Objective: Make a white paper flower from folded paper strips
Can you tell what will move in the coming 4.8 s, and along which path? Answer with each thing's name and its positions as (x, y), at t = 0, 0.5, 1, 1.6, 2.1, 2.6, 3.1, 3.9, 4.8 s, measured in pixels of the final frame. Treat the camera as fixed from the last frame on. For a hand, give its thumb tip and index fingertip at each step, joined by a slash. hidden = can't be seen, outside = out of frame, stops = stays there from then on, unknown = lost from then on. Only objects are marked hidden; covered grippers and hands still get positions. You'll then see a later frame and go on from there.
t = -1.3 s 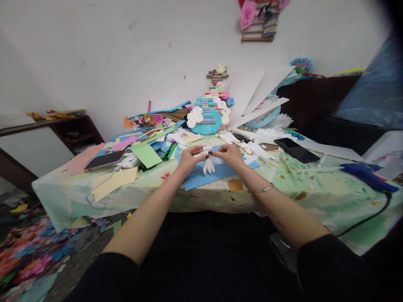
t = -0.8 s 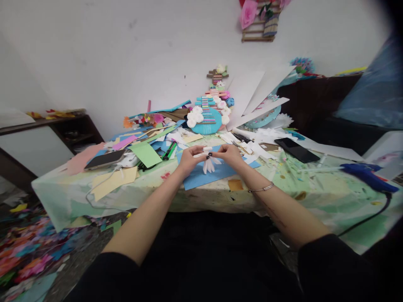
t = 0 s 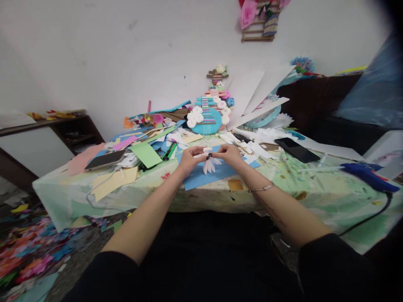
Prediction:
white paper flower: (208, 162) (209, 162) (208, 161) (209, 162) (204, 157) (200, 153) (199, 153) (208, 164) (208, 162)
thin wooden stick: hidden hidden hidden hidden hidden hidden (220, 137) (213, 143) (213, 141)
left hand: (210, 157)/(208, 150) (210, 157)/(207, 150) (209, 157)/(207, 150) (210, 157)/(208, 150) (204, 151)/(201, 144) (201, 148)/(196, 141) (201, 148)/(196, 144) (212, 161)/(209, 154) (212, 159)/(209, 154)
right hand: (209, 153)/(220, 156) (209, 152)/(220, 156) (209, 152)/(220, 156) (209, 152)/(220, 156) (213, 150)/(218, 155) (215, 150)/(216, 156) (225, 140)/(223, 148) (213, 152)/(217, 151) (213, 151)/(217, 144)

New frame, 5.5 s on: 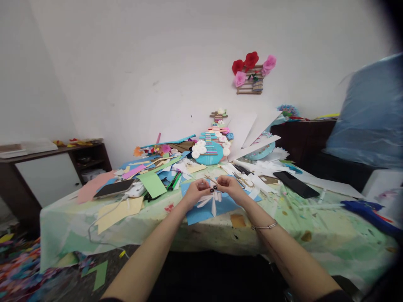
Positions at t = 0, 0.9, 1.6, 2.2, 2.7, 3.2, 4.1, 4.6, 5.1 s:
left hand: (215, 191)/(209, 189) (212, 189)/(211, 179) (209, 186)/(208, 184) (209, 187)/(210, 185) (210, 190)/(210, 189) (210, 190)/(211, 189) (212, 190)/(213, 185) stops

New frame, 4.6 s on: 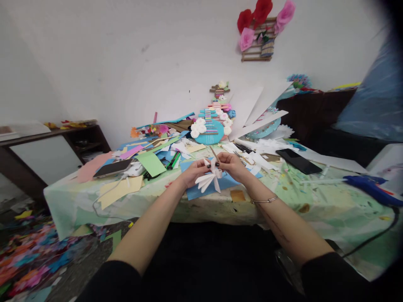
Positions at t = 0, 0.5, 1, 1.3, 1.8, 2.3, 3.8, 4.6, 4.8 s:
thin wooden stick: (215, 154) (217, 156) (219, 154) (220, 154) (217, 155) (223, 154) (219, 158) (216, 159) (215, 159)

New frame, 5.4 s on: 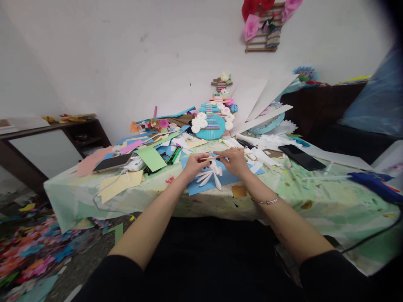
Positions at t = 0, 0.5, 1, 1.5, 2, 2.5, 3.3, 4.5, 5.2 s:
thin wooden stick: (215, 157) (214, 155) (213, 155) (214, 154) (214, 154) (218, 152) (244, 158) stops
left hand: (211, 164)/(212, 159) (210, 155)/(211, 159) (209, 157)/(210, 157) (211, 159)/(213, 157) (212, 159)/(213, 159) (211, 159)/(211, 157) (208, 156)/(209, 154) (213, 161)/(210, 157) (214, 161)/(211, 157)
right hand: (220, 156)/(214, 154) (224, 157)/(210, 155) (219, 156)/(215, 157) (218, 156)/(216, 158) (219, 156)/(217, 157) (219, 155)/(220, 151) (212, 168)/(211, 168) (217, 157)/(220, 161) (218, 160)/(216, 158)

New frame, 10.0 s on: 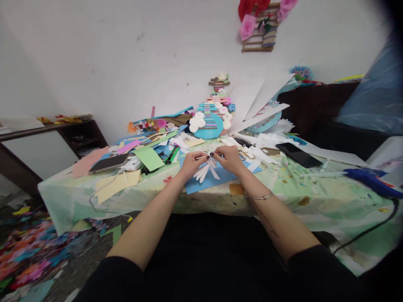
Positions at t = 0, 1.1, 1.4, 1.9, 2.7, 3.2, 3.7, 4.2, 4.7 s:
left hand: (210, 158)/(210, 158) (206, 156)/(209, 150) (200, 145)/(214, 156) (206, 155)/(205, 152) (211, 155)/(210, 157) (207, 156)/(202, 151) (209, 158)/(205, 153) (210, 160)/(211, 153) (209, 160)/(209, 155)

